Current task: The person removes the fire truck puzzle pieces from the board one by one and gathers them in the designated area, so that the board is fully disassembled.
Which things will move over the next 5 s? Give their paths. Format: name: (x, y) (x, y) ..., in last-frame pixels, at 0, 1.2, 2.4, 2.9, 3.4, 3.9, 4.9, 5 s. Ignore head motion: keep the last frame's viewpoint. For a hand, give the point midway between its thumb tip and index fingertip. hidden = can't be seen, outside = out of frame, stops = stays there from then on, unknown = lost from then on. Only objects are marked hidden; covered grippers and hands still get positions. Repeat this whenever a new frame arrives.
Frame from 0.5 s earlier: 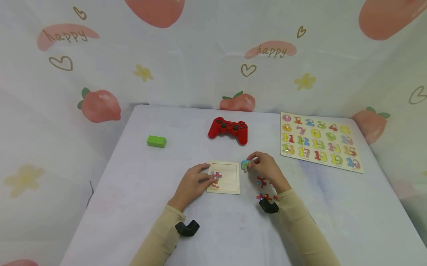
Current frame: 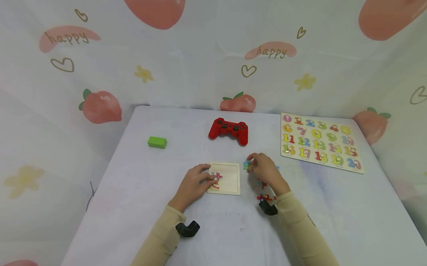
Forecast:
pink and blue puzzle piece: (217, 177) (217, 177) (215, 178) (216, 178) (216, 177) (237, 171) (248, 180) (248, 180)
right hand: (247, 165) (242, 163) (216, 175) (217, 174) (217, 174) (240, 168) (249, 177) (249, 178)

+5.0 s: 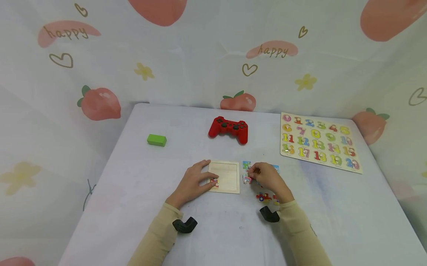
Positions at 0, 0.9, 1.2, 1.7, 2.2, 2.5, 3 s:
red and yellow puzzle piece: (214, 183) (214, 183) (214, 183) (214, 183) (214, 183) (215, 184) (242, 185)
right hand: (249, 176) (248, 167) (228, 178) (214, 184) (215, 183) (217, 181) (245, 183)

